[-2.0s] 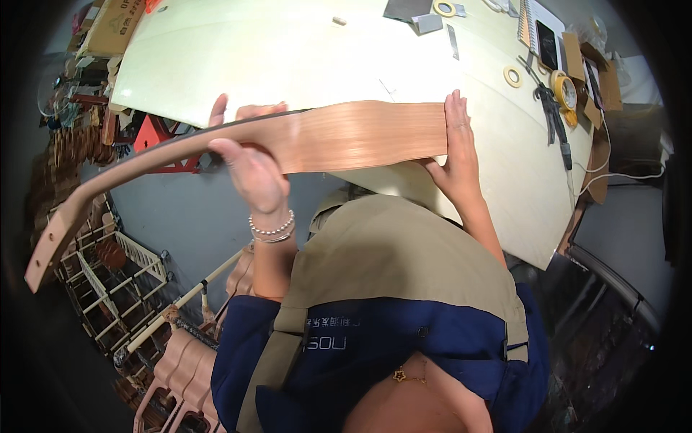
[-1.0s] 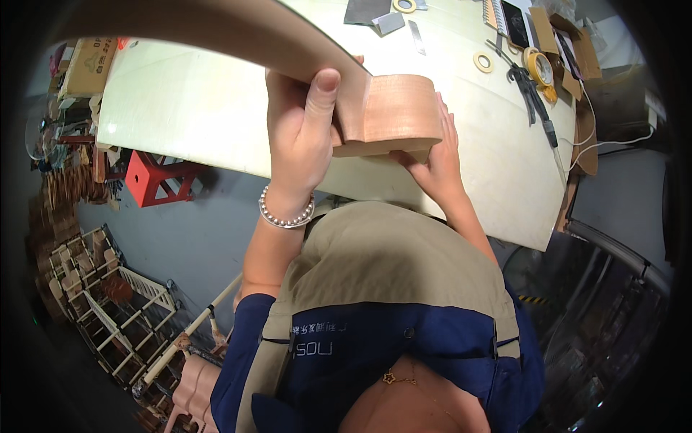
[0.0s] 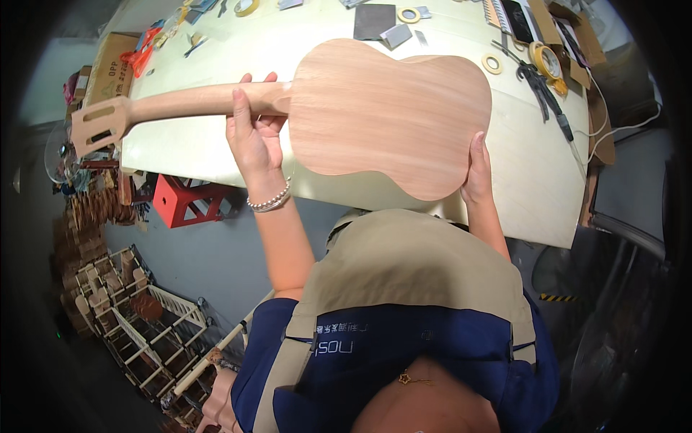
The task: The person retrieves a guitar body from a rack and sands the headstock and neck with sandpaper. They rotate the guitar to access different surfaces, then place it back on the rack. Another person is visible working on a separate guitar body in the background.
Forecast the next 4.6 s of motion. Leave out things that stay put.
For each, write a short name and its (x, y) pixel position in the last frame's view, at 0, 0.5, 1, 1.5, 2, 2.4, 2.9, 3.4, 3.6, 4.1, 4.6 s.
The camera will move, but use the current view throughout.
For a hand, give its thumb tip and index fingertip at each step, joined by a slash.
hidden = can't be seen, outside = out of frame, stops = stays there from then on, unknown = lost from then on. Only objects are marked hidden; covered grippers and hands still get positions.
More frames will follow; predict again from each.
wooden ukulele with slotted headstock: (341, 114) (344, 110) (348, 98) (340, 95) (323, 100) (329, 120) (355, 104) (368, 108) (364, 108) (352, 115) (357, 124)
left hand: (233, 92)/(248, 78) (223, 120)/(247, 104) (213, 119)/(236, 93) (212, 106)/(240, 79) (206, 116)/(222, 69) (217, 137)/(228, 67) (253, 116)/(244, 63) (231, 141)/(230, 82) (231, 147)/(229, 87) (242, 154)/(244, 85) (252, 174)/(242, 105)
right hand: (484, 132)/(461, 121) (522, 139)/(478, 98) (547, 128)/(483, 72) (554, 113)/(501, 70) (491, 129)/(489, 108) (464, 132)/(480, 103) (502, 135)/(484, 110) (508, 129)/(477, 109) (506, 127)/(473, 107) (485, 137)/(458, 131) (460, 147)/(431, 156)

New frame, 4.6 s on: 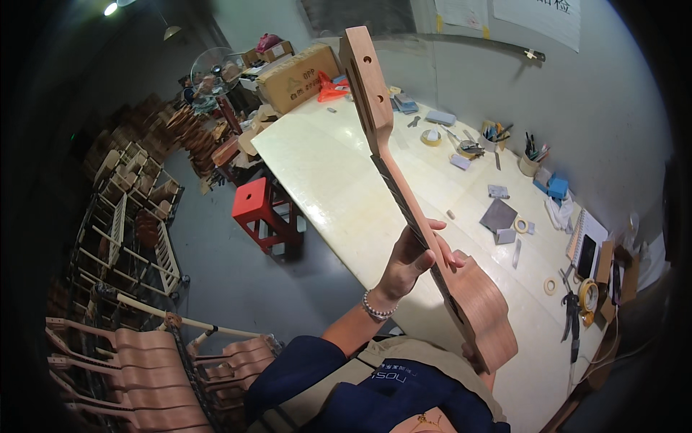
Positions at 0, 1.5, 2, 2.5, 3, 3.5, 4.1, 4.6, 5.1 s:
wooden ukulele with slotted headstock: (454, 276) (272, 303) (304, 271) (361, 299) (388, 271) (388, 277) (393, 274) stops
small grey sandpaper block: (530, 227) (530, 227) (530, 227) (530, 227) (530, 227) (530, 226) (508, 316) (486, 322) (486, 316)
left hand: (432, 257)/(442, 223) (288, 308)/(285, 298) (314, 283)/(315, 273) (416, 321)/(390, 321) (438, 307)/(413, 296) (436, 313)/(416, 301) (435, 307)/(419, 296) stops
right hand: (493, 334)/(469, 331) (429, 319)/(399, 323) (432, 326)/(404, 322) (511, 367)/(510, 359) (502, 287)/(500, 284) (531, 235)/(536, 230) (498, 339)/(508, 330) (454, 331)/(473, 323) (457, 327)/(473, 316)

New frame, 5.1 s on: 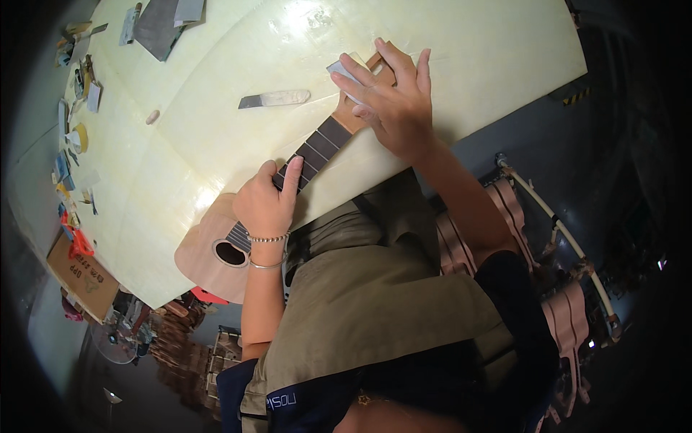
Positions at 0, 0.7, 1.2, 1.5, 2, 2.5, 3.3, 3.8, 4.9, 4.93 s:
wooden ukulele with slotted headstock: (240, 234) (242, 234) (242, 236) (241, 236) (240, 234) (242, 234) (245, 232) (262, 220) (252, 230) (248, 232)
small grey sandpaper block: (346, 74) (330, 99) (328, 100) (327, 91) (326, 96) (342, 8) stops
left hand: (299, 162)/(277, 179) (300, 161)/(278, 177) (300, 161)/(279, 177) (300, 160)/(279, 176) (301, 161)/(280, 176) (298, 161)/(278, 176) (297, 156)/(275, 179) (360, 135)/(317, 116) (350, 136)/(323, 137) (346, 134)/(320, 138)
right hand: (351, 121)/(337, 91) (350, 127)/(338, 96) (352, 131)/(338, 98) (356, 120)/(340, 87) (347, 118)/(336, 84) (334, 107)/(344, 81) outside (487, 4)/outside (511, 19)/outside (503, 11)/outside

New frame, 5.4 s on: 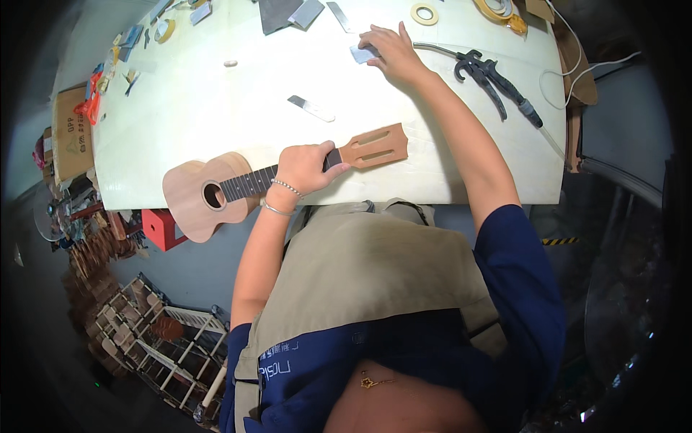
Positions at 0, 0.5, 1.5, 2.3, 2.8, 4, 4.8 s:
wooden ukulele with slotted headstock: (251, 184) (264, 177) (270, 169) (269, 167) (268, 168) (268, 167) (261, 179)
small grey sandpaper block: (364, 52) (369, 142) (370, 129) (367, 121) (355, 139) (360, 130) (385, 47)
left hand: (346, 164)/(326, 156) (349, 155)/(331, 155) (351, 158)/(331, 154) (356, 167)/(332, 151) (356, 169)/(331, 149) (359, 169)/(331, 146) (341, 131)/(329, 158)
right hand: (372, 59)/(364, 40) (377, 152)/(361, 138) (373, 145)/(354, 140) (375, 139)/(358, 133) (370, 152)/(352, 142) (372, 153)/(358, 144) (491, 109)/(513, 86)

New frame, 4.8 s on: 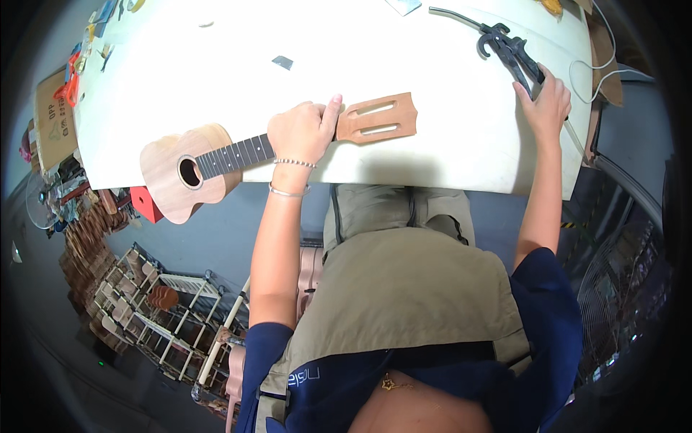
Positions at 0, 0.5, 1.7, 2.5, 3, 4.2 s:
wooden ukulele with slotted headstock: (240, 155) (238, 148) (238, 286) (205, 375) (215, 383) (221, 374)
black air blow gun: (510, 54) (480, 111) (523, 46) stops
left hand: (337, 98)/(322, 128) (336, 96)/(322, 125) (179, 331)/(183, 328) (191, 418)/(192, 419) (205, 424)/(209, 429) (209, 416)/(222, 419)
right hand: (513, 89)/(542, 69) (509, 140)/(512, 108) (360, 55)/(352, 27) (241, 174)/(230, 162) (219, 199)/(210, 192) (249, 207)/(235, 203)

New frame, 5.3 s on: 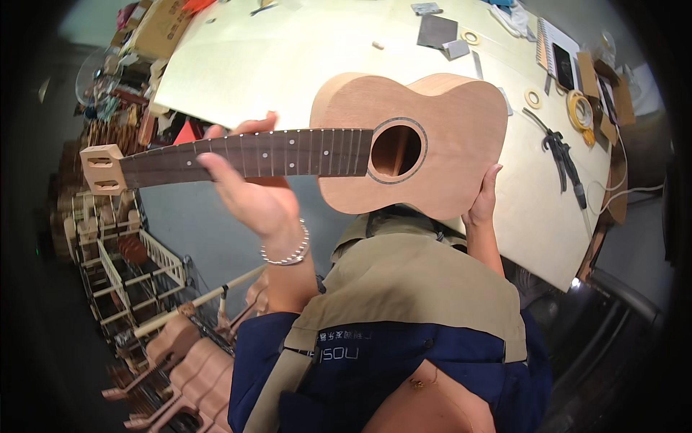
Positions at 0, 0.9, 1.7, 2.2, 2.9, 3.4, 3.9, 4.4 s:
wooden ukulele with slotted headstock: (357, 149) (362, 115) (372, 99) (374, 95) (358, 133) (396, 87) (423, 111) (429, 115)
left hand: (199, 160)/(220, 126) (232, 93)/(255, 77) (242, 73)/(265, 59) (248, 67)/(275, 52) (262, 71)/(282, 64) (298, 49)/(290, 0) (383, 63)/outside (420, 74)/outside
right hand: (499, 165)/(472, 145) (517, 191)/(495, 144) (542, 200)/(526, 125) (538, 190)/(519, 131) (506, 182)/(475, 178) (446, 186)/(461, 159) (425, 180)/(440, 161) (418, 181)/(433, 159)

